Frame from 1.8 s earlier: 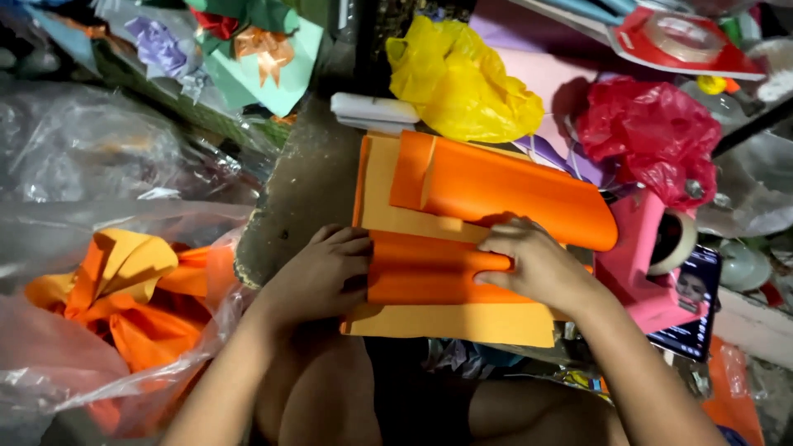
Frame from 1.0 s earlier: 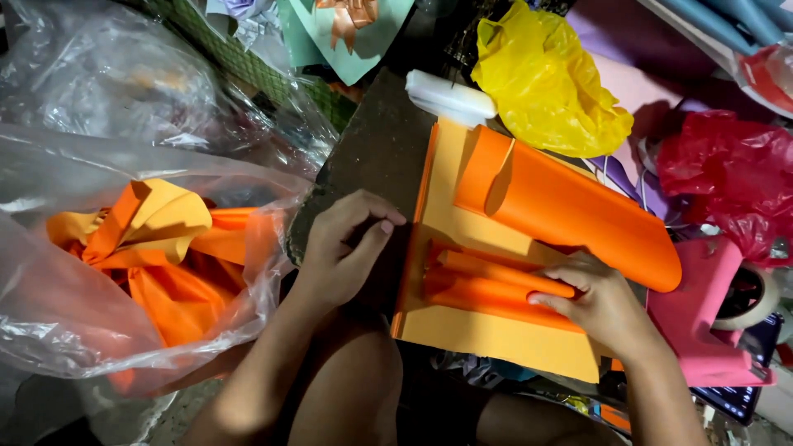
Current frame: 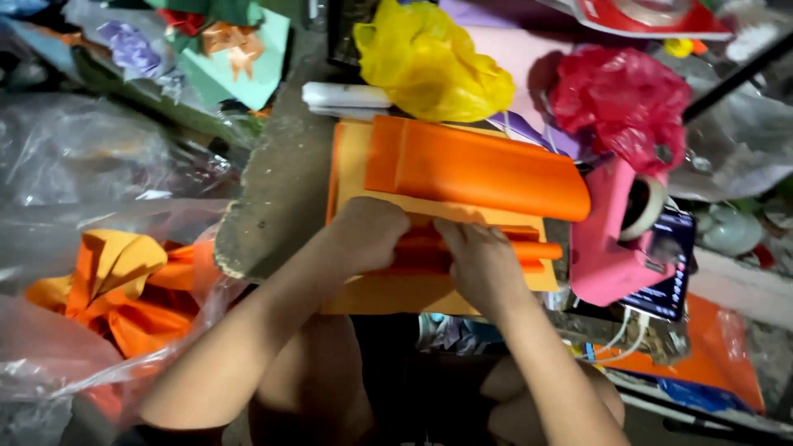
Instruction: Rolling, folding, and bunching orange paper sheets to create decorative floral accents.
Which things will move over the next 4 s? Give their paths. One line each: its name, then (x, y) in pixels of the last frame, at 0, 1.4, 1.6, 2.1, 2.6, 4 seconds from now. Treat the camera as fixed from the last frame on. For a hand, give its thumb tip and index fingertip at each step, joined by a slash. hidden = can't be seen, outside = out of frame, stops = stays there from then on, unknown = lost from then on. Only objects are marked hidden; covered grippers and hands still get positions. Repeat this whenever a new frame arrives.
orange wrapping paper sheet: (456, 248) (441, 248) (442, 252) (438, 251) (453, 249) (461, 241)
left hand: (394, 252)/(390, 241) (396, 252)/(402, 244) (427, 296)/(418, 238) (427, 306)/(399, 246) (396, 289)/(391, 260) (382, 276)/(369, 254)
right hand: (459, 260)/(441, 225) (458, 219)/(466, 219) (460, 218)/(467, 221) (462, 215)/(467, 223) (397, 255)/(398, 249) (389, 272)/(406, 255)

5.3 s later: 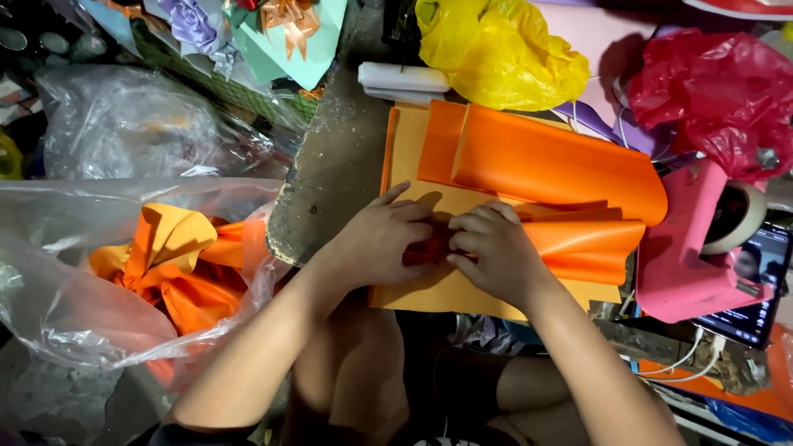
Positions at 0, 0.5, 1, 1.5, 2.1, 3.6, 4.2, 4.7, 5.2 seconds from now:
orange wrapping paper sheet: (535, 245) (540, 242) (542, 243) (535, 238) (597, 428) outside outside outside outside
left hand: (437, 267)/(426, 242) (437, 262)/(421, 245) (440, 261)/(424, 245) (412, 227)/(407, 202) outside outside/(771, 253) (722, 285)/(686, 316) outside outside
right hand: (442, 259)/(457, 253) (445, 255)/(457, 240) (446, 248)/(456, 245) (465, 225)/(457, 235) (594, 442)/(648, 434) outside outside outside outside/(655, 437)

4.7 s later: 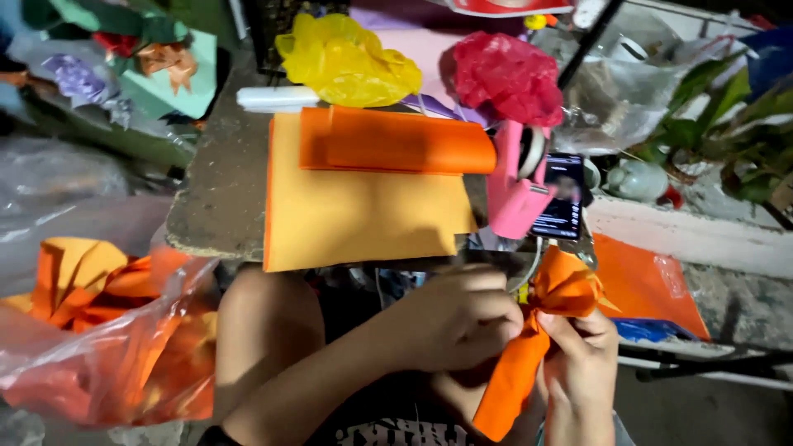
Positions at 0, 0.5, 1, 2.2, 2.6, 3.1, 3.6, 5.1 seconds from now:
orange wrapping paper sheet: (530, 337) (463, 323) (456, 327) (458, 301) (436, 319) (427, 324) (440, 294) (450, 290)
left hand: (512, 323)/(505, 333) (443, 302)/(432, 303) (437, 294)/(424, 299) (452, 271)/(461, 256) (445, 268)/(462, 263) (439, 274)/(460, 267) (444, 261)/(437, 263) (450, 260)/(454, 260)
right hand: (542, 314)/(547, 305) (472, 301)/(478, 293) (477, 299)/(483, 289) (478, 280)/(489, 266) (478, 282)/(491, 246) (482, 293)/(496, 298) (468, 282)/(504, 281) (473, 267)/(476, 260)

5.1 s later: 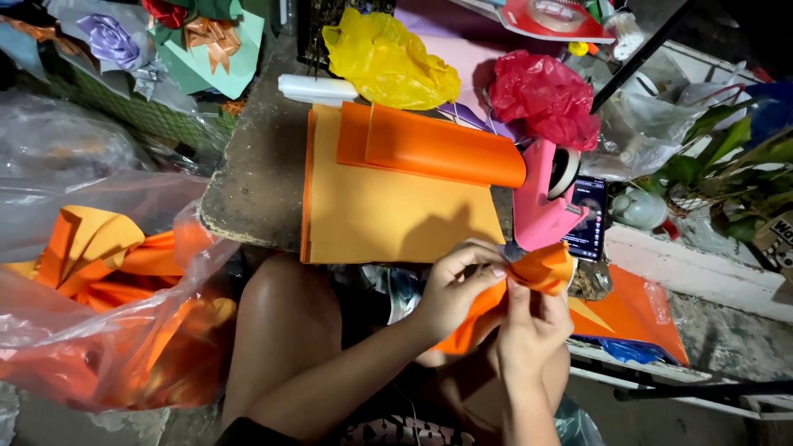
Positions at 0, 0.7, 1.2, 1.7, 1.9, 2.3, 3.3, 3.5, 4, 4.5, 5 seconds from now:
orange wrapping paper sheet: (496, 297) (485, 329) (473, 345) (481, 316) (463, 318) (464, 321) (472, 299) (480, 292) (505, 242) (469, 319) (439, 311)
left hand: (501, 269)/(504, 269) (505, 281)/(503, 281) (505, 281)/(514, 275) (499, 271)/(500, 266) (496, 270)/(496, 270) (495, 270)/(498, 270) (488, 263)/(489, 262) (485, 263)/(497, 253) (482, 272)/(493, 243) (484, 267)/(493, 243) (480, 253)/(479, 256)
right hand: (518, 277)/(521, 271) (527, 274)/(524, 279) (526, 276)/(524, 284) (515, 277)/(511, 278) (514, 277)/(516, 271) (510, 278)/(514, 271) (524, 287)/(511, 265) (522, 287)/(520, 264) (461, 293)/(500, 249) (502, 283)/(516, 267) (504, 271)/(525, 269)

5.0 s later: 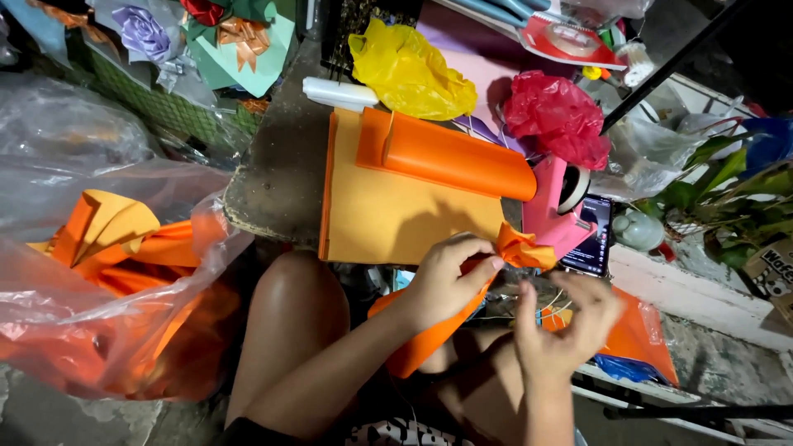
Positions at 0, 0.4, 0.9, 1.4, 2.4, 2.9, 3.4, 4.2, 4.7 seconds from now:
orange wrapping paper sheet: (456, 315) (438, 315) (406, 298) (411, 298) (403, 299) (404, 298) (456, 342) (446, 347) (430, 319)
left hand: (499, 261)/(497, 264) (505, 280)/(496, 284) (487, 283)/(482, 280) (498, 277)/(486, 282) (498, 342)/(479, 329) (501, 336)/(475, 333) (508, 293)/(494, 292) (507, 294)/(482, 305) (506, 292)/(494, 297)
right hand: (523, 278)/(544, 278) (514, 270)/(532, 273) (495, 288)/(516, 285) (529, 282)/(542, 277) (546, 325)/(537, 315) (546, 352)/(544, 345) (561, 306)/(573, 302) (552, 311)/(552, 304) (563, 320)/(568, 289)

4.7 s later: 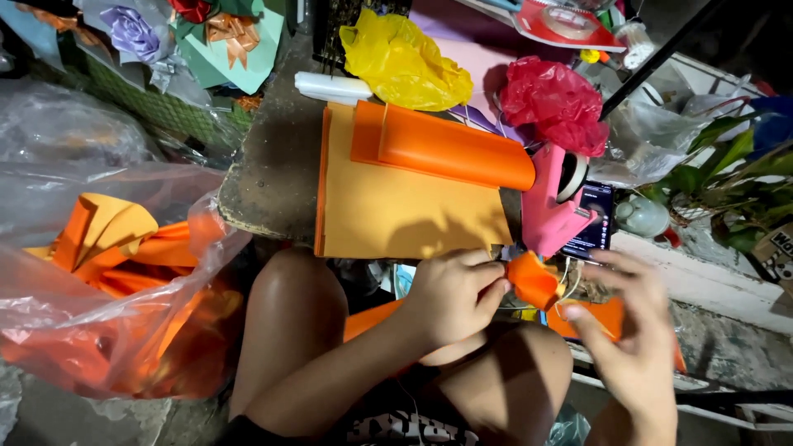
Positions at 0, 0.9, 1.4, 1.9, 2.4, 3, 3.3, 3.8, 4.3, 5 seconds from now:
orange wrapping paper sheet: (428, 312) (413, 315) (408, 313) (403, 303) (467, 334) (466, 247) (466, 243) (458, 251) (405, 221) (163, 277)
left hand: (503, 283)/(491, 288) (500, 285)/(488, 290) (494, 294)/(485, 295) (494, 288)/(485, 292) (510, 275)/(508, 284) (419, 178)/(432, 167) (412, 180)/(423, 173) (407, 186)/(416, 181) (320, 198)/(313, 164) (67, 245)/(72, 242)
right hand: (562, 310)/(567, 279) (524, 292)/(541, 299) (511, 302)/(525, 292) (545, 283)/(529, 280) (621, 314)/(617, 262) (532, 335)/(552, 310) (531, 333)/(562, 330) (523, 331)/(552, 310) (527, 313)/(538, 310) (500, 307)/(508, 309)

